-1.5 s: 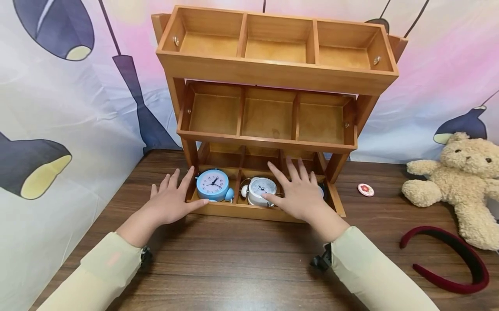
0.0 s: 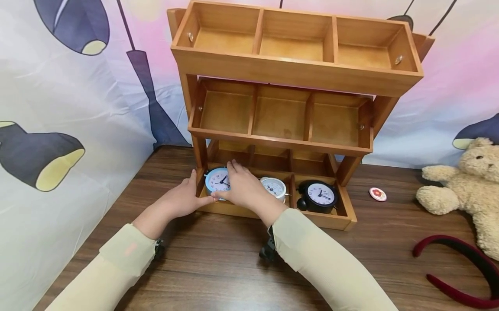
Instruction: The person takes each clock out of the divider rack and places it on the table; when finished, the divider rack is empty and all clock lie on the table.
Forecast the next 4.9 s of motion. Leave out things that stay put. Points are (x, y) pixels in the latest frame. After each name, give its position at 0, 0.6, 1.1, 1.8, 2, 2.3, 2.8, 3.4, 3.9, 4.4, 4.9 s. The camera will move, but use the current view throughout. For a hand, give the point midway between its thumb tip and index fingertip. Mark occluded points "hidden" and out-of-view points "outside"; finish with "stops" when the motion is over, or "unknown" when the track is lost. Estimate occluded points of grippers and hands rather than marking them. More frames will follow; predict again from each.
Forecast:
blue alarm clock: (220, 181) (220, 181) (220, 182) (219, 181) (219, 179) (219, 176) (220, 172) (223, 172) (222, 182) (221, 197) (220, 220)
right hand: (214, 178) (214, 180) (213, 183) (212, 181) (211, 179) (210, 176) (212, 167) (217, 167) (215, 175) (214, 190) (212, 214)

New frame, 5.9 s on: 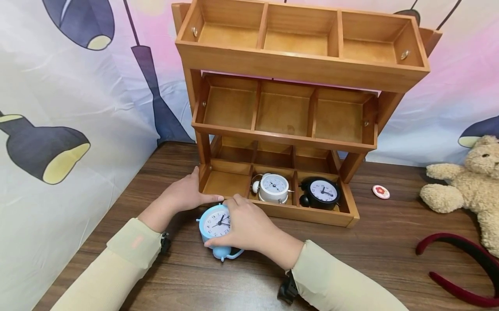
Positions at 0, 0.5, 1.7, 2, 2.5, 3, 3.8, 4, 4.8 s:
right hand: (209, 223) (208, 223) (208, 225) (209, 221) (233, 189) (255, 175) (263, 184) stops

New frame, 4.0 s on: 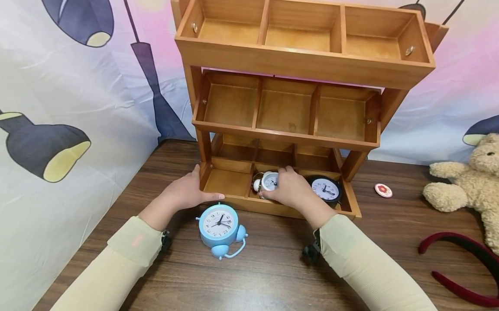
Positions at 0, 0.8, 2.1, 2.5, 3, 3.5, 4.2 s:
white alarm clock: (273, 184) (272, 184) (274, 182) (273, 181) (274, 179) (276, 189) (279, 212)
right hand: (263, 184) (263, 186) (264, 181) (264, 179) (264, 174) (266, 186) (270, 210)

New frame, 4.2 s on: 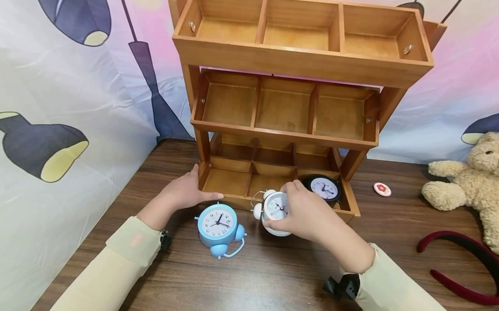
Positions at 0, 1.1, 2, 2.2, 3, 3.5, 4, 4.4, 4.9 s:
white alarm clock: (278, 212) (281, 235) stops
right hand: (269, 210) (271, 235) (269, 238) (269, 237) (288, 196) (308, 180) (314, 184) stops

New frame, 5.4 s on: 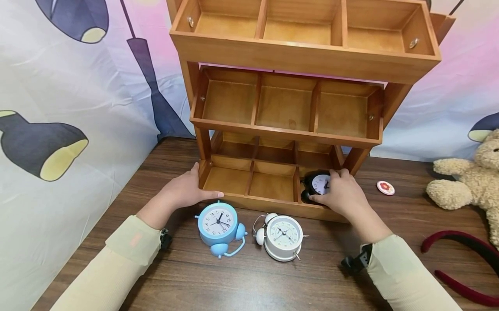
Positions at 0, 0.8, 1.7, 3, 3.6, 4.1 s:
black alarm clock: (321, 186) (323, 182) (326, 177) (339, 194) (349, 212) (351, 228)
right hand: (317, 185) (320, 178) (322, 173) (325, 190) (336, 206) (339, 227)

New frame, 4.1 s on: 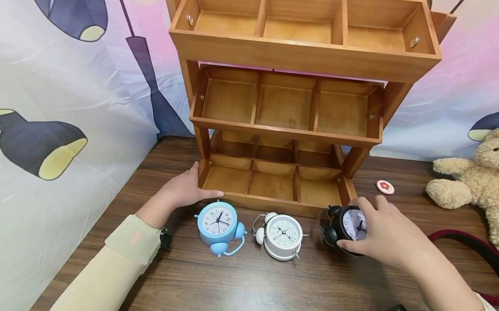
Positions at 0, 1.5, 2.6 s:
black alarm clock: (351, 227) (357, 243) (356, 245)
right hand: (338, 226) (345, 242) (345, 246)

